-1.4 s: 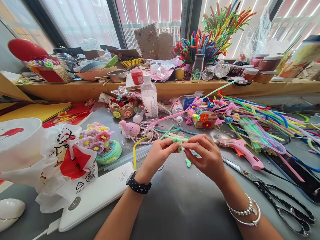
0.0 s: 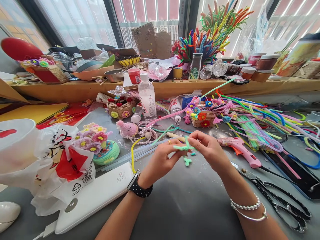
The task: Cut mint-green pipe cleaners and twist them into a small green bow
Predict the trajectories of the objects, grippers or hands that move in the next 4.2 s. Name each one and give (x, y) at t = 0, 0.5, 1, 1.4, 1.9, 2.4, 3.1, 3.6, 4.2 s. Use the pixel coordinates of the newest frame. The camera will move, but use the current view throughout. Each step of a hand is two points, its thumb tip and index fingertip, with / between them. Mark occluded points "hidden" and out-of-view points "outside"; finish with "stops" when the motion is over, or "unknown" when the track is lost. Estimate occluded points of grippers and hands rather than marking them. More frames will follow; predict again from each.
mint-green pipe cleaner bow: (186, 147) (178, 142) (176, 142) (179, 144) (179, 144) (183, 143) (181, 144) (181, 143) (178, 143)
left hand: (185, 151)/(191, 156) (182, 146)/(183, 153) (180, 147)/(182, 147) (181, 149)/(181, 152) (182, 148)/(178, 156) (187, 153)/(187, 149) (176, 141)/(179, 141) (181, 145)/(187, 145) (179, 141)/(182, 142)
right hand: (189, 140)/(189, 144) (189, 145)/(178, 137) (186, 146)/(179, 144) (183, 148)/(182, 150) (181, 142)/(186, 153) (186, 139)/(189, 150) (184, 144)/(185, 153) (184, 146)/(183, 151) (182, 145)/(179, 150)

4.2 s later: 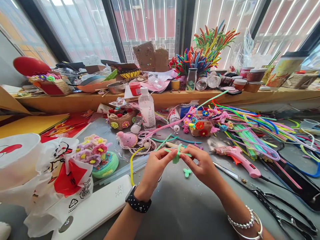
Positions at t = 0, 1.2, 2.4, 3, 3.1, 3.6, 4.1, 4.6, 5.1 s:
left hand: (178, 151)/(182, 153) (179, 153)/(181, 148) (179, 154)/(181, 149) (178, 153)/(171, 146) (178, 153)/(170, 146) (180, 158)/(176, 148) (183, 160)/(176, 150) (181, 155)/(172, 148) (183, 155)/(185, 158)
right hand: (181, 155)/(179, 160) (181, 154)/(178, 153) (181, 158)/(177, 147) (180, 157)/(177, 151) (180, 157)/(177, 152) (184, 150)/(179, 153) (181, 162)/(182, 162) (180, 162)/(182, 155) (180, 157)/(184, 148)

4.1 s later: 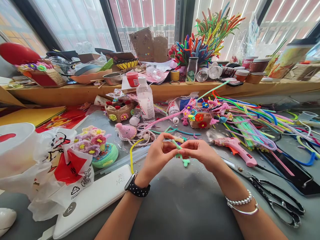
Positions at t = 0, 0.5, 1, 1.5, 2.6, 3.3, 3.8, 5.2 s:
mint-green pipe cleaner bow: (179, 148) (179, 145) (177, 141) (176, 142) (181, 149) (185, 142) (179, 140) (184, 143)
left hand: (182, 150)/(175, 141) (179, 145)/(170, 139) (182, 145)/(184, 148) (181, 145)/(183, 154) (180, 152)/(178, 166) (182, 145)/(184, 142) (179, 145)/(180, 143) (185, 149)/(186, 150)
right hand: (179, 152)/(180, 152) (179, 152)/(181, 145) (179, 147)/(183, 139) (181, 143)/(180, 144) (181, 147)/(184, 159) (186, 140)/(190, 151) (181, 144)/(183, 151) (183, 149)/(181, 147)

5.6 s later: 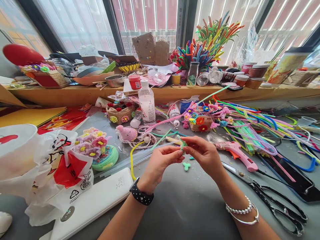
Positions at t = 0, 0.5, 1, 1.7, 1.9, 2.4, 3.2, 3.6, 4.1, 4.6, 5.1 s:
mint-green pipe cleaner bow: (182, 146) (180, 151) (183, 149) (184, 151) (184, 152) (184, 152) (184, 149) (182, 150) (182, 149) (185, 147) (185, 149)
left hand: (185, 152)/(185, 150) (183, 152)/(180, 147) (183, 150)/(181, 149) (181, 151)/(179, 152) (181, 152)/(180, 154) (186, 154)/(183, 152) (184, 151)/(183, 149) (184, 154)/(181, 152) (186, 154)/(181, 147) (182, 156)/(187, 152) (182, 161)/(191, 155)
right hand: (185, 149)/(181, 140) (185, 149)/(179, 149) (186, 147)/(182, 146) (188, 155)/(179, 147) (189, 155)/(180, 150) (189, 156)/(181, 152) (184, 146)/(190, 157) (183, 149)/(188, 157) (185, 147)/(188, 157) (188, 142)/(193, 153) (186, 147)/(195, 156)

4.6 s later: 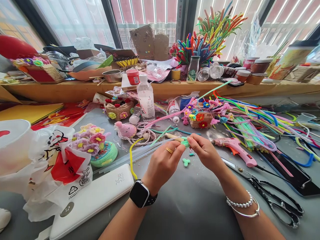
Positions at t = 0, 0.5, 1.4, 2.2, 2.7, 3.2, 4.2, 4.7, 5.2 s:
mint-green pipe cleaner bow: (185, 143) (185, 145) (185, 148) (184, 150) (186, 145) (185, 144) (183, 142) (181, 145) (183, 145)
right hand: (188, 139)/(192, 149) (186, 144)/(194, 152) (185, 144)/(193, 153) (186, 143)/(188, 153) (188, 139)/(190, 149) (187, 140)/(187, 149) stops

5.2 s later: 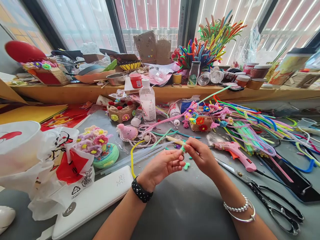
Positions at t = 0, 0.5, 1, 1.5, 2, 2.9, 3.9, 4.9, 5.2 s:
left hand: (184, 152)/(186, 157) (180, 153)/(184, 147) (180, 152)/(183, 151) (179, 149)/(180, 149) (178, 150)/(180, 152) (188, 154)/(184, 160) (181, 153)/(184, 150) (178, 147)/(180, 158) (177, 146)/(178, 157)

